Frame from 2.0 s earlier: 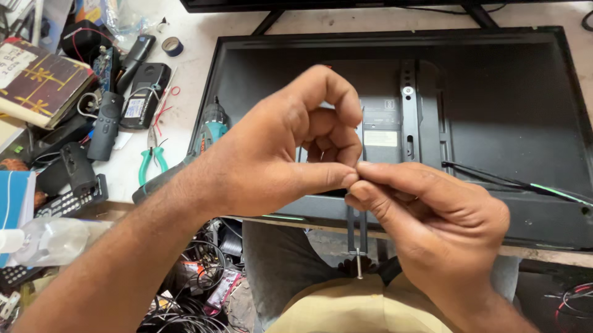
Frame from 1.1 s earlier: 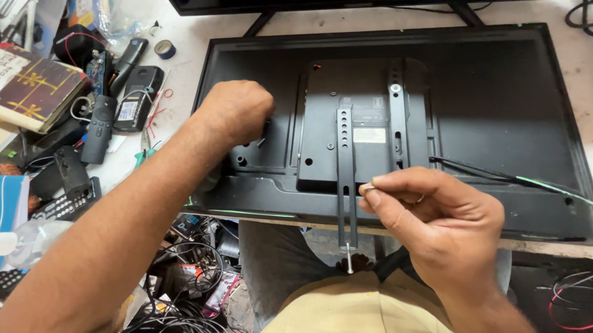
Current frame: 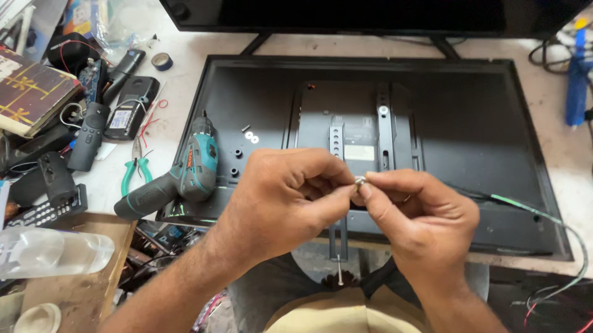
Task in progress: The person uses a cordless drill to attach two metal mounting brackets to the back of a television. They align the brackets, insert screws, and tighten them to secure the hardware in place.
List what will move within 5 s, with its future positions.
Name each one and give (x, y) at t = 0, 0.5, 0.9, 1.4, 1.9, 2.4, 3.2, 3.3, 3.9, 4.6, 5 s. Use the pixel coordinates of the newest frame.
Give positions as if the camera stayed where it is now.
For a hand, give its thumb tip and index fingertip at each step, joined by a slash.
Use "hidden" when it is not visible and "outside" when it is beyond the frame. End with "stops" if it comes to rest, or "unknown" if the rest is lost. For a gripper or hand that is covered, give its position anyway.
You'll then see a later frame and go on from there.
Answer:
black metal mounting bracket: (337, 190) (337, 190) (337, 190) (337, 190) (337, 190) (337, 190) (335, 199) (339, 198) (331, 120) (330, 131) (316, 136)
small silver screw: (361, 181) (323, 168) (200, 141) (229, 227) (261, 233) (270, 231) (300, 207) (298, 207) (310, 120) (338, 89) (334, 95)
black plastic spacer: (238, 154) (238, 154) (266, 141) (299, 125) (330, 111) (325, 110) (325, 110) (325, 110) hidden hidden hidden
left hand: (348, 194)/(348, 187) (316, 179)/(321, 163) (210, 147)/(206, 136) (231, 244)/(230, 235) (259, 249)/(261, 243) (267, 246)/(270, 241) (293, 225)/(297, 215) (293, 223)/(296, 214) (303, 122)/(305, 115) (333, 87)/(335, 88) (325, 92)/(304, 66)
right hand: (371, 192)/(374, 178) (334, 185)/(334, 163) (243, 149)/(243, 142) (268, 139)/(266, 130) (331, 116)/(327, 105) (338, 93)/(338, 81) (328, 301)/(333, 256) (329, 300)/(335, 257) (329, 222)/(336, 191) (329, 227)/(338, 199) (318, 225)/(329, 198)

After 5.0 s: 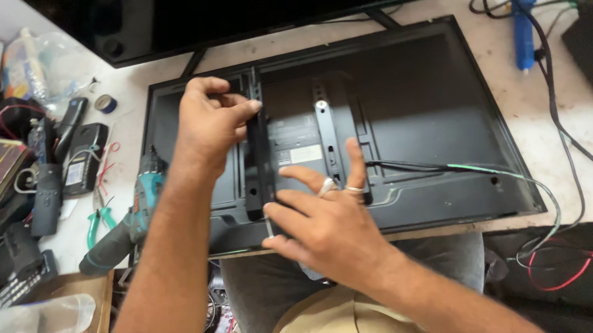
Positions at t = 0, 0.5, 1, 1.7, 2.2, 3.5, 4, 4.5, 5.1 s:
black metal mounting bracket: (259, 148) (259, 152) (261, 149) (268, 149) (274, 152) (270, 143) (268, 148) stops
teal cordless drill: (144, 203) (144, 203) (144, 203) (144, 203) (144, 203) (144, 203) (73, 133) (167, 96) (182, 96)
left hand: (256, 102)/(230, 80) (256, 109)/(240, 94) (256, 106)/(242, 98) (261, 110)/(246, 102) (266, 109)/(261, 108) (133, 255)/(125, 178) (92, 176)/(103, 143) (200, 100)/(158, 66) (203, 104)/(148, 50)
right hand: (270, 243)/(274, 213) (261, 244)/(268, 210) (265, 235)/(275, 208) (272, 236)/(281, 206) (274, 234)/(282, 204) stops

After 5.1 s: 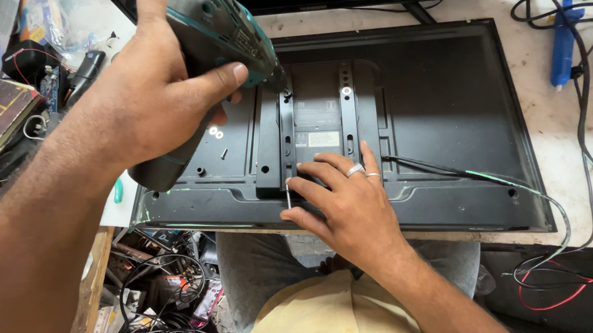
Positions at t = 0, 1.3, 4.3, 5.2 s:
black metal mounting bracket: (287, 130) (285, 131) (246, 139) (246, 139)
teal cordless drill: (213, 57) (235, 60) (151, 181) (136, 151)
left hand: (232, 70)/(184, 3) (264, 32)/(244, 56) (123, 224)/(71, 145) (137, 182)/(93, 114)

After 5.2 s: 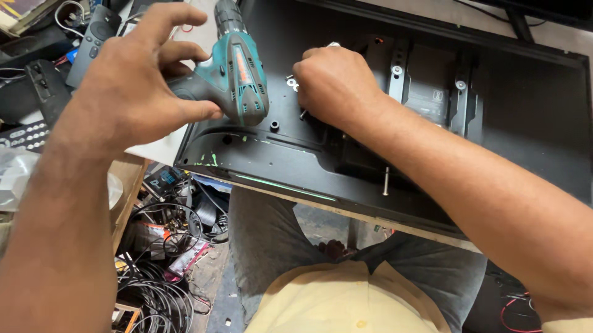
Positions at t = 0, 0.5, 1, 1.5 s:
teal cordless drill: (232, 81) (244, 77) (255, 77) (268, 50)
left hand: (215, 118)/(195, 20) (226, 110)/(222, 20) (234, 99)/(248, 42) (268, 129)/(278, 122)
right hand: (306, 88)/(313, 86) (301, 93)/(304, 85) (303, 101)/(309, 93) (413, 119)/(407, 107)

